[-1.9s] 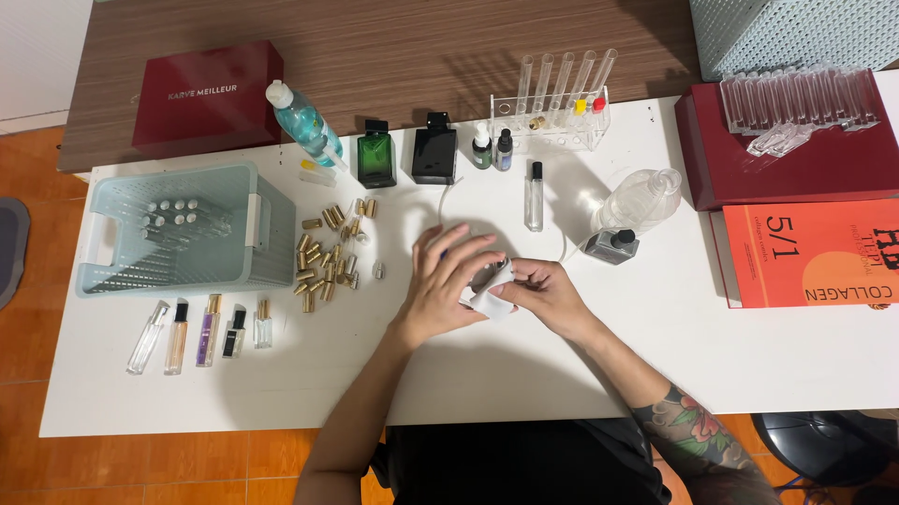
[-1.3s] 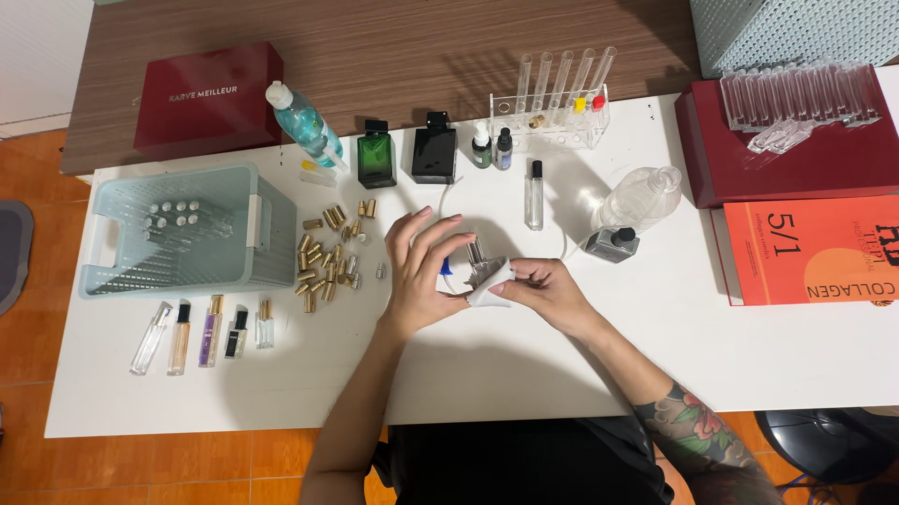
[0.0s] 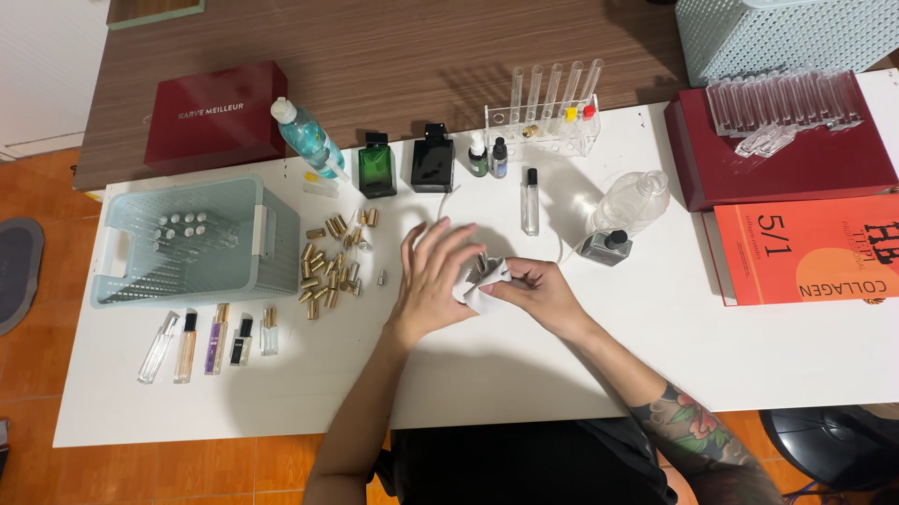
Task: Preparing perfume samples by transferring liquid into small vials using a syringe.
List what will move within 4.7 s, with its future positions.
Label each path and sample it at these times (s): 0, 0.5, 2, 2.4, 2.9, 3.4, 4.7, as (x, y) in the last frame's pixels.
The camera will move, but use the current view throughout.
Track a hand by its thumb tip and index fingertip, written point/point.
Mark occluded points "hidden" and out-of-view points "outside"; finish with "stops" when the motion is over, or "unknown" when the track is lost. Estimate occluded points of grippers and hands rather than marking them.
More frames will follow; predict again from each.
left hand: (487, 300)/(478, 246) (505, 308)/(494, 255) (502, 301)/(485, 249) (505, 303)/(491, 251) (498, 302)/(484, 249) (481, 298)/(472, 248) (492, 299)/(473, 240)

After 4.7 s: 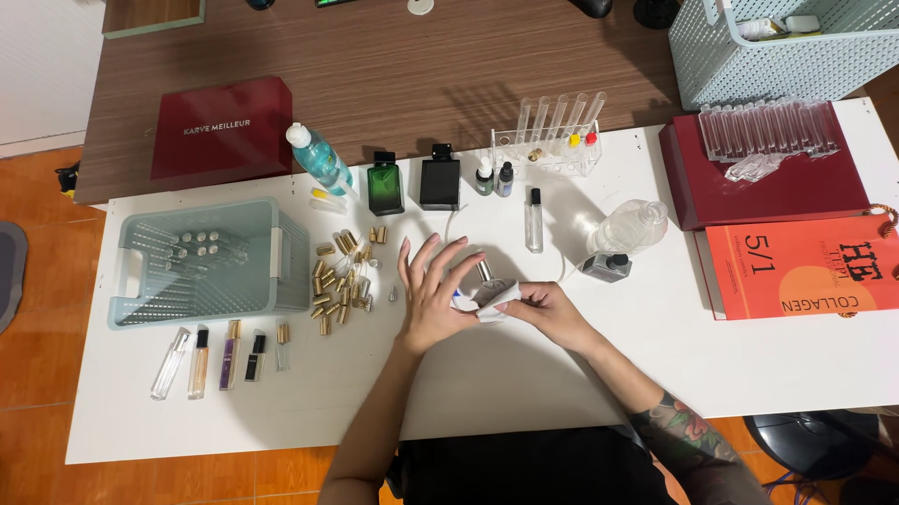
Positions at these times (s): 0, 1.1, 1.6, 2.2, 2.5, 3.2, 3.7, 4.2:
small clear glass vial: (486, 276) (503, 286) (498, 282) (514, 326) (514, 313) stops
left hand: (502, 314)/(484, 257) (517, 323)/(500, 262) (508, 321)/(493, 260) (525, 350)/(513, 284) (521, 343)/(511, 277) (520, 342)/(512, 278) (518, 339)/(515, 280) (519, 333)/(516, 281)
right hand: (504, 308)/(494, 307) (517, 294)/(506, 296) (507, 304)/(498, 300) (524, 294)/(505, 297) (519, 300)/(506, 293) (521, 298)/(509, 295) (518, 297)/(504, 291) (512, 307)/(503, 294)

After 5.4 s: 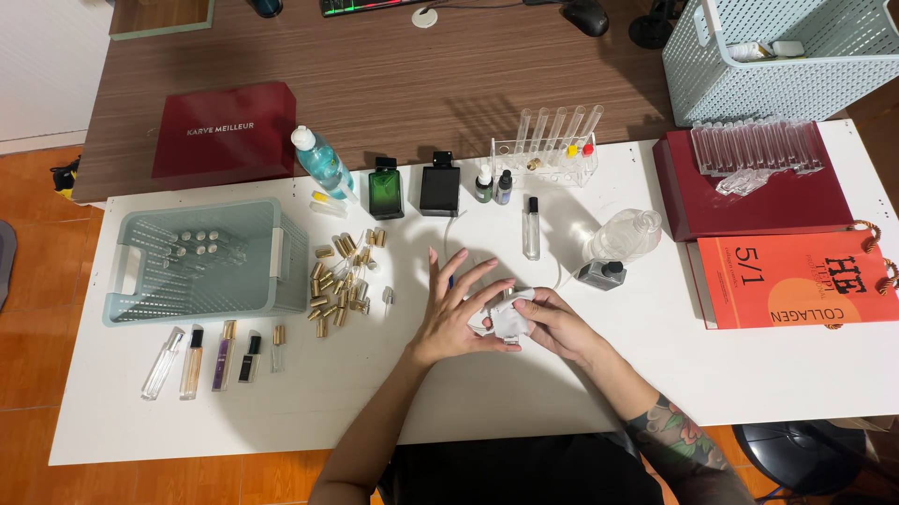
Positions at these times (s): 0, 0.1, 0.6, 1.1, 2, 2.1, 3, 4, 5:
small clear glass vial: (513, 317) (511, 314) (515, 315) (515, 314) (509, 309) (509, 307) (503, 303) (510, 309) (493, 293)
white cleaning wipe: (506, 317) (503, 316) (503, 317) (504, 320) (505, 312) (504, 310) (500, 303) (495, 315) (506, 293)
left hand: (518, 349)/(510, 284) (519, 349)/(509, 281) (515, 340)/(515, 286) (513, 340)/(511, 288) (512, 335)/(505, 283) (510, 331)/(503, 281) (501, 332)/(500, 278) (516, 343)/(506, 279) (502, 319)/(487, 265)
right hand: (522, 301)/(507, 301) (521, 302)/(505, 300) (512, 305)/(498, 300) (504, 309)/(494, 304) (508, 304)/(499, 273) (511, 297)/(509, 269) (512, 295)/(502, 285) (514, 295)/(495, 294) (533, 282)/(511, 286)

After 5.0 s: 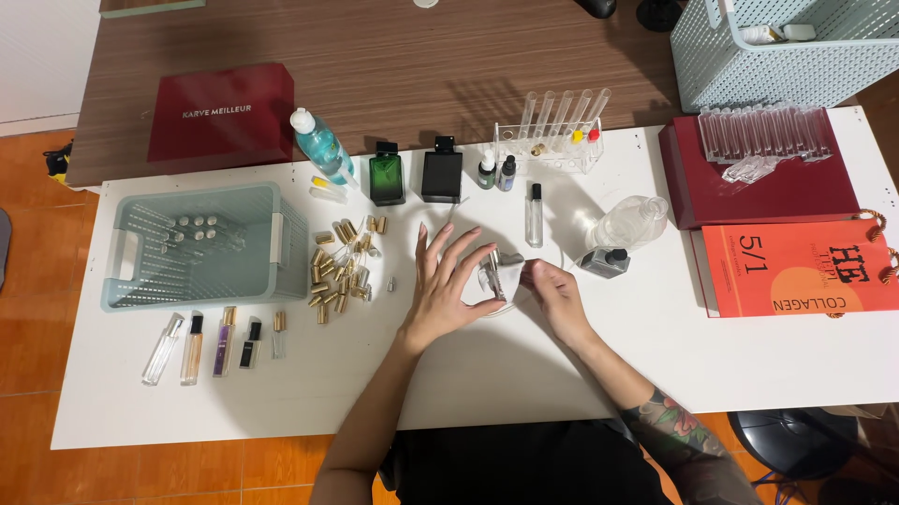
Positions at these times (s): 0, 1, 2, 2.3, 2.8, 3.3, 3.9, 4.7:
small clear glass vial: (496, 276) (503, 280) (514, 295) stops
white cleaning wipe: (508, 276) (505, 283) (501, 299) (504, 292) (499, 296) (507, 286) (500, 299) (498, 299)
left hand: (505, 302)/(491, 248) (508, 307)/(502, 255) (518, 321)/(512, 264) (518, 321)/(504, 267) (517, 316)/(508, 262) (522, 318)/(509, 260) (520, 321)/(508, 262) (513, 313)/(507, 262)
right hand: (536, 266)/(514, 269) (513, 280)/(519, 266) (507, 287)/(499, 279) (517, 277)/(500, 285) (510, 289)/(503, 278) (518, 278)/(502, 280) (508, 287)/(496, 280) (508, 286)/(497, 273)

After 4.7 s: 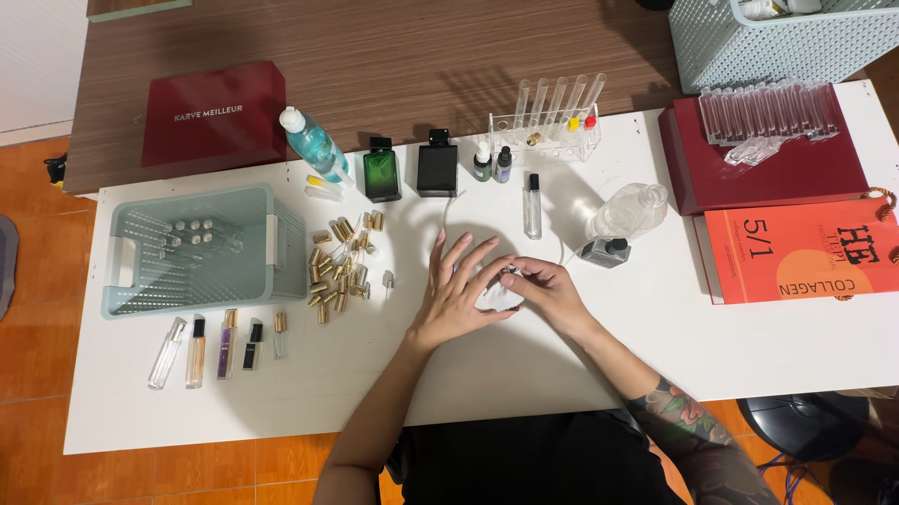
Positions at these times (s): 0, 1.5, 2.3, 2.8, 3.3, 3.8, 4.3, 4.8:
right hand: (510, 280)/(499, 267) (535, 253)/(512, 268) (518, 269)/(501, 277) (528, 269)/(510, 267) (510, 283)/(496, 277) (517, 273)/(505, 267) (518, 272)/(501, 271) (510, 280)/(498, 267)

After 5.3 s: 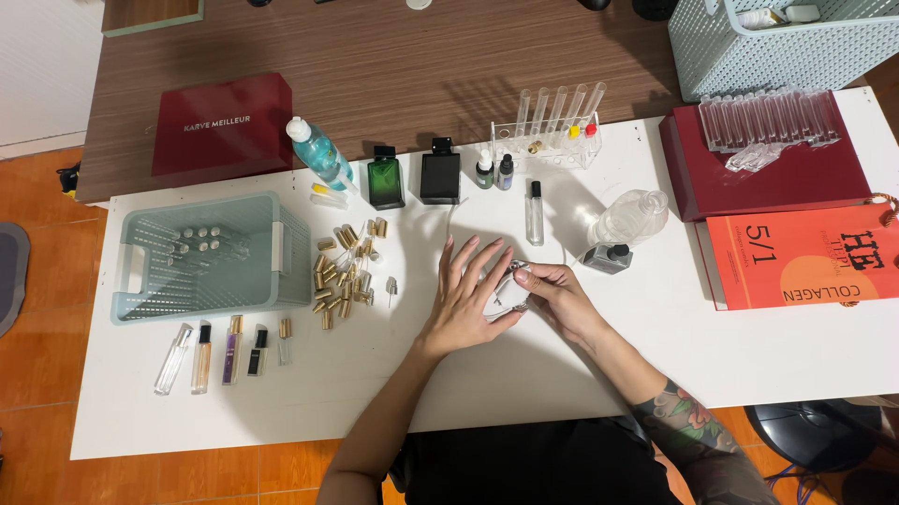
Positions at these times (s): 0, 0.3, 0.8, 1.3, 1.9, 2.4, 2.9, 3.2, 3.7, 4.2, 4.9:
small clear glass vial: (514, 283) (509, 281) (512, 283) (511, 286) (503, 275) (506, 279) (486, 269) (492, 269) (484, 274) (335, 247) (157, 230)
white cleaning wipe: (507, 292) (507, 288) (510, 290) (507, 294) (504, 287) (505, 293) (496, 285) (508, 276) (503, 277) (511, 292) (553, 296)
left hand: (520, 314)/(510, 253) (518, 307)/(508, 260) (528, 319)/(513, 258) (521, 312)/(510, 261) (519, 307)/(499, 253) (511, 311)/(503, 257) (500, 299)/(474, 242) (490, 296)/(476, 250) (485, 279)/(478, 262) (328, 253)/(315, 241) (168, 229)/(148, 223)
right hand: (522, 273)/(504, 273) (519, 276)/(506, 263) (524, 272)/(510, 268) (514, 283)/(502, 269) (516, 278)/(497, 274) (515, 285)/(502, 274) (505, 291)/(493, 276) (515, 280)/(499, 263) (515, 278)/(497, 267) (518, 294)/(506, 281) (561, 295)/(553, 278)

